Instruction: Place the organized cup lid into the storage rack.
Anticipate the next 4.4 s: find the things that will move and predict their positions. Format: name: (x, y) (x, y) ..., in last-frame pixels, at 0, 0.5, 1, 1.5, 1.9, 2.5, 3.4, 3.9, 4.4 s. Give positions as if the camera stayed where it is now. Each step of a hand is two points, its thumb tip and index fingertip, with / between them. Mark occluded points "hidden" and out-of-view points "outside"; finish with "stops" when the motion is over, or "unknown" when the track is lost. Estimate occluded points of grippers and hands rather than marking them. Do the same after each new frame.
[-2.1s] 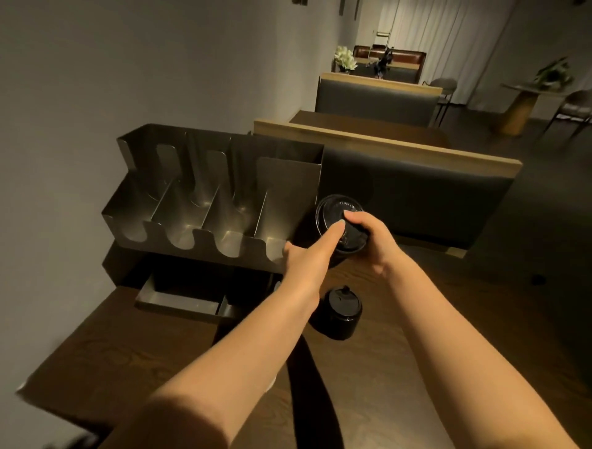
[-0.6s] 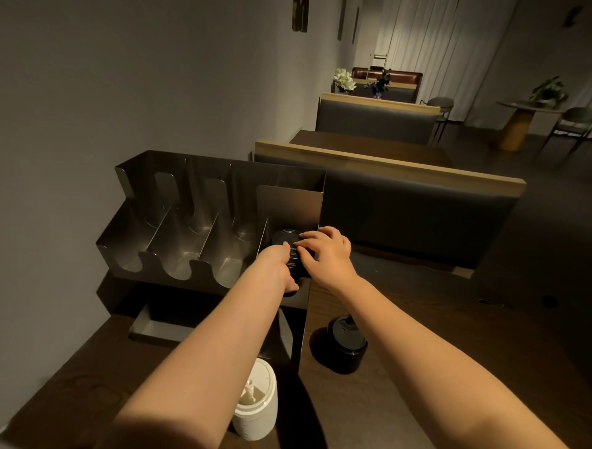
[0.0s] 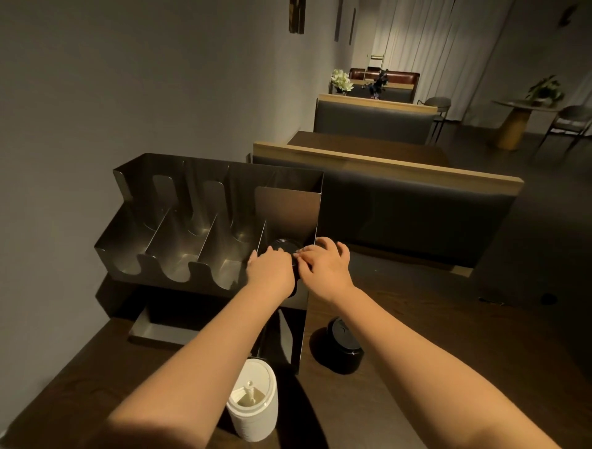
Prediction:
stack of black cup lids with stopper tabs: (345, 346) (345, 346) (345, 346) (335, 373) (329, 382) (322, 375) (318, 393) (319, 400) (318, 399)
left hand: (284, 270)/(289, 247) (289, 259)/(292, 243) (324, 292)/(335, 270) (329, 368)/(317, 338) (323, 374)/(301, 356) (336, 358)/(304, 355) (326, 378)/(305, 393) (329, 380)/(306, 393) (324, 371)/(313, 389)
right hand: (299, 252)/(292, 251) (327, 242)/(321, 233) (335, 332)/(345, 316) (346, 355)/(338, 356) (336, 369)/(330, 378) (333, 352)/(329, 362) (316, 367)/(338, 388) (322, 378)/(315, 391) (321, 372)/(311, 382)

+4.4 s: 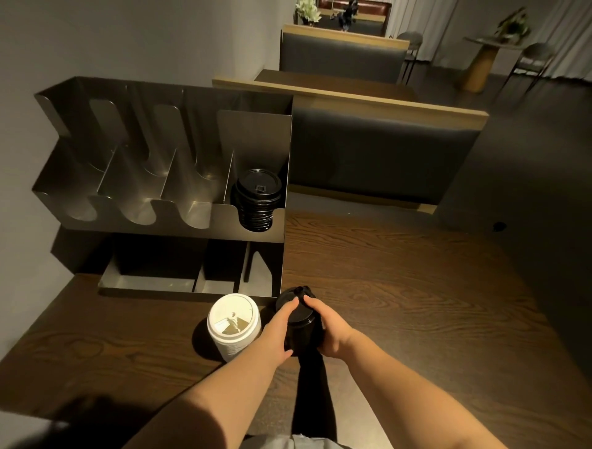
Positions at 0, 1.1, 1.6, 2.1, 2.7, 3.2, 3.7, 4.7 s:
stack of black cup lids with stopper tabs: (300, 320) (332, 230) (321, 164) (184, 112) (171, 145) (164, 148) (169, 167) (150, 186)
left hand: (304, 296)/(295, 315) (315, 196)/(324, 220) (326, 126)/(313, 155) (200, 84)/(193, 120) (196, 139)/(171, 178) (191, 154)/(180, 191) (204, 181)/(186, 173) (213, 204)/(214, 180)
right hand: (301, 298)/(292, 308) (349, 205)/(331, 210) (343, 135)/(326, 141) (219, 97)/(200, 104) (213, 128)/(210, 116) (207, 129)/(200, 123) (205, 177)/(202, 167) (212, 216)/(211, 208)

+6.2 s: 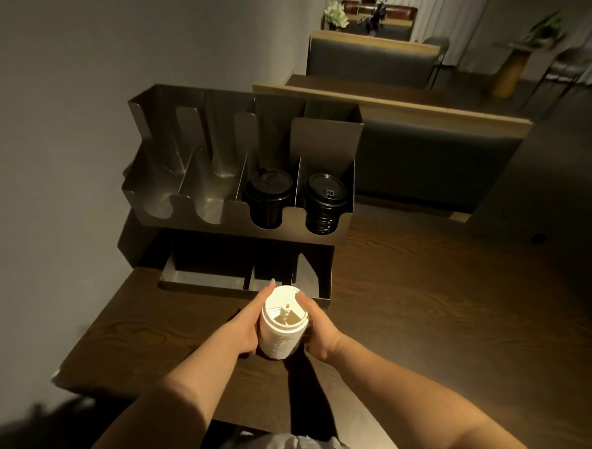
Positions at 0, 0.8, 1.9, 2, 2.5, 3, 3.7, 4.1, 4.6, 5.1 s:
stack of white cup lids: (283, 321) (232, 212) (211, 162) (209, 161) (211, 181) (212, 177) (218, 173) (218, 171) (216, 171) (224, 168)
left hand: (278, 286)/(287, 310) (205, 170)/(226, 192) (185, 125)/(188, 146) (183, 122)/(189, 143) (186, 156)/(188, 160) (199, 151)/(197, 150) (213, 163)/(207, 139) (214, 167)/(211, 147) (219, 167)/(215, 150) (228, 179)/(212, 139)
right hand: (295, 296)/(278, 308) (246, 180)/(231, 195) (216, 120)/(212, 148) (217, 119)/(214, 145) (214, 151)/(216, 144) (216, 166)/(215, 153) (224, 181)/(214, 147) (222, 178)/(219, 149) (220, 181)/(217, 150) (238, 185)/(235, 146)

